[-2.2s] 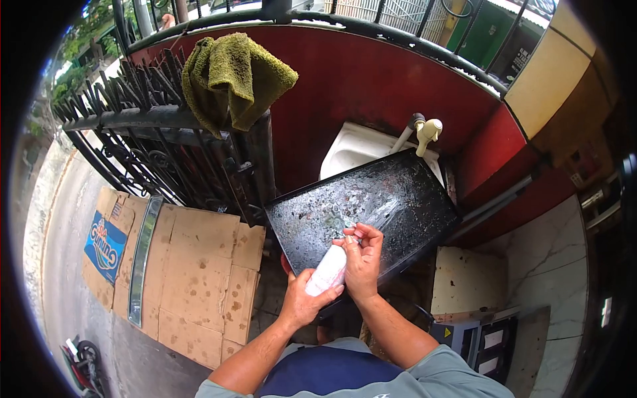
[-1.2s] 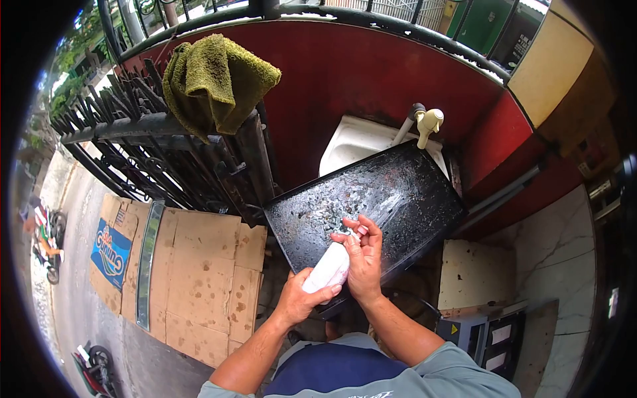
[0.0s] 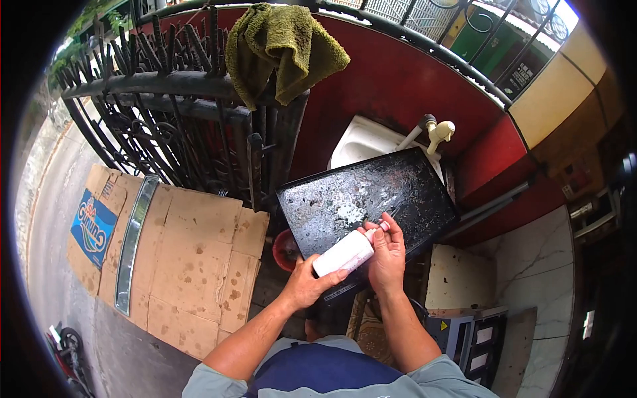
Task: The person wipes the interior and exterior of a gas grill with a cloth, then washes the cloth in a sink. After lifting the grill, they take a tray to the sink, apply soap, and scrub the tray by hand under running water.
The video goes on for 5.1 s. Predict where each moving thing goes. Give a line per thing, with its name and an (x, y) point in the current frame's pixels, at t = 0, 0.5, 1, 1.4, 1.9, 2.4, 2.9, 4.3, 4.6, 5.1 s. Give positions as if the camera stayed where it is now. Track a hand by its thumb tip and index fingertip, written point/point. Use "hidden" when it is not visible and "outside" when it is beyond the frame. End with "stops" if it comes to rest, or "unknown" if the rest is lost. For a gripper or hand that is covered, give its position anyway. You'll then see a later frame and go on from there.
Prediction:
white soap bottle with pink pump: (344, 253) (341, 250) (346, 252) (342, 252) (397, 228) (450, 158) (447, 153) stops
left hand: (343, 274)/(331, 266) (340, 267)/(341, 262) (350, 274)/(330, 265) (350, 271)/(340, 266) (343, 269)/(329, 260) (324, 271)/(317, 264) (326, 267)/(320, 258) (306, 256)/(301, 243) stops
right hand: (379, 231)/(384, 214) (347, 236)/(386, 211) (353, 238)/(390, 216) (348, 242)/(386, 223) (415, 208)/(451, 199) (452, 142)/(485, 140) (445, 150)/(473, 138) (379, 194)/(371, 185) (387, 201)/(394, 177) (376, 191)/(388, 171)

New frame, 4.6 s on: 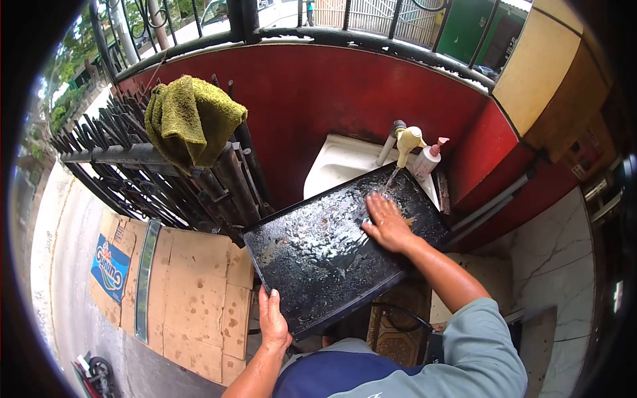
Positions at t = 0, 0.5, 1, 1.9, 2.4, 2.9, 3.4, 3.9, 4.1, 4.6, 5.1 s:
right hand: (363, 223)/(371, 196) (351, 215)/(364, 191) (315, 232)/(322, 202) (368, 203)/(380, 181) (375, 202)/(380, 187) (378, 200)/(377, 199) (376, 205)/(378, 204) (371, 197)/(370, 198) (372, 195)/(372, 196) (365, 198)/(366, 198) (370, 187)/(377, 191)

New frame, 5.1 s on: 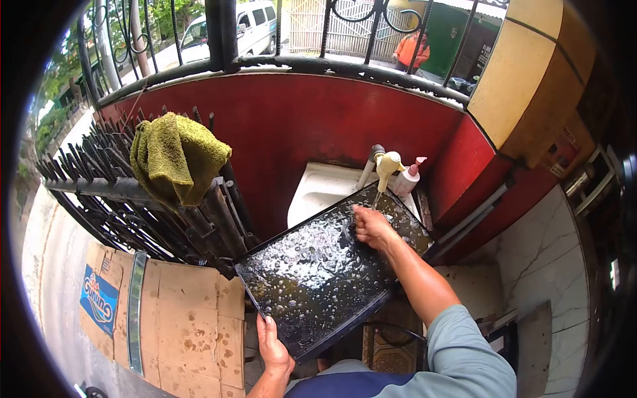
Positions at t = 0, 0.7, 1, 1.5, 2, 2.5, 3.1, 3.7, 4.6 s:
black rectangular tray: (334, 268) (331, 268) (331, 265) (336, 265) (333, 267) (326, 270) (324, 275) stops
left hand: (268, 317)/(268, 302) (268, 318)/(268, 304) (267, 316)/(270, 304) (268, 316)/(271, 301) (266, 316)/(268, 303) (268, 328)/(267, 314) (264, 330)/(264, 316) (264, 327)/(263, 312) (264, 323)/(263, 308)
right hand: (353, 213)/(360, 215) (384, 168)/(394, 174) (361, 227)/(372, 206) (378, 207)/(374, 195) (405, 220)/(404, 218) (412, 232)/(403, 220) (360, 221)/(364, 203) (304, 260)/(301, 250) (253, 283)/(249, 280)

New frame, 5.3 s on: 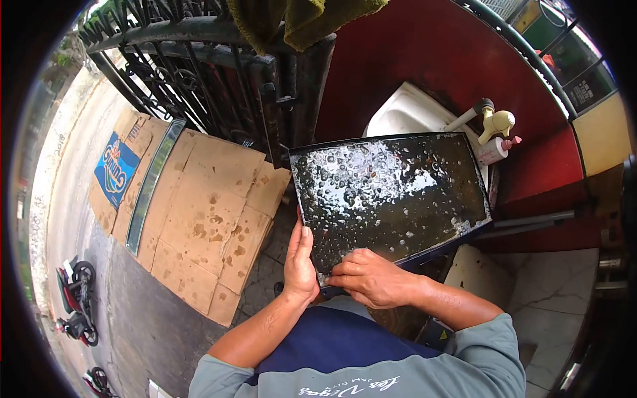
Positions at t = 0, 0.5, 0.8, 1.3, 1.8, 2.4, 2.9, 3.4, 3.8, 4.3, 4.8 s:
right hand: (351, 288)/(334, 276) (401, 234)/(393, 216) (389, 204)/(386, 196) (380, 178)/(376, 175) (371, 169)/(372, 170) (376, 164)/(375, 165) (361, 174)/(361, 175) (364, 168)/(366, 169) (348, 178)/(348, 179) (357, 189)/(359, 189) (358, 208)/(358, 203)

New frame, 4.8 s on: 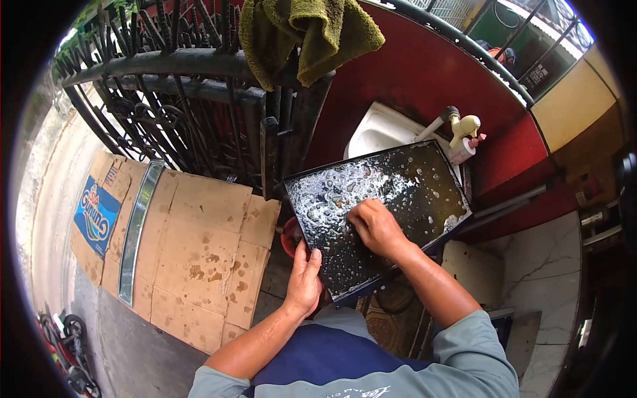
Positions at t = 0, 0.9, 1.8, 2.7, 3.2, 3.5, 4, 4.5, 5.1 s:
right hand: (354, 224)/(354, 220) (366, 184)/(366, 185) (371, 173)/(373, 173) (376, 176)/(376, 176) (386, 167)/(385, 167) (383, 172)/(384, 172) (380, 182)/(380, 181) (404, 176)/(406, 166) (392, 178)/(393, 178)

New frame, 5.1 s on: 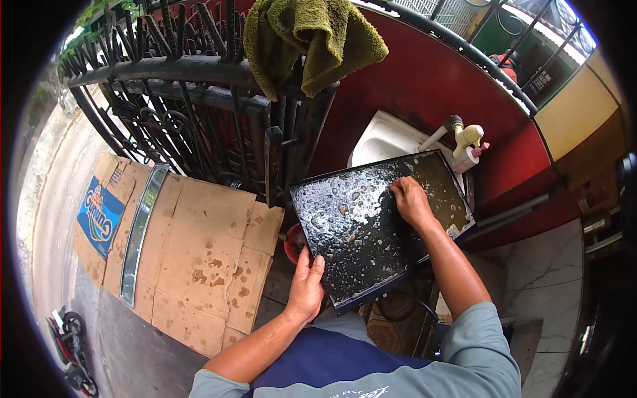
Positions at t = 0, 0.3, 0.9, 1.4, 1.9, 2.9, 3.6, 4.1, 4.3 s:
right hand: (396, 187)/(396, 187) (402, 182)/(403, 181) (406, 179)/(408, 181) (413, 179)/(414, 179) (407, 175)/(408, 177) (312, 200)/(304, 185) (367, 308)/(352, 299) (451, 238)/(451, 236) (452, 235)/(455, 232)

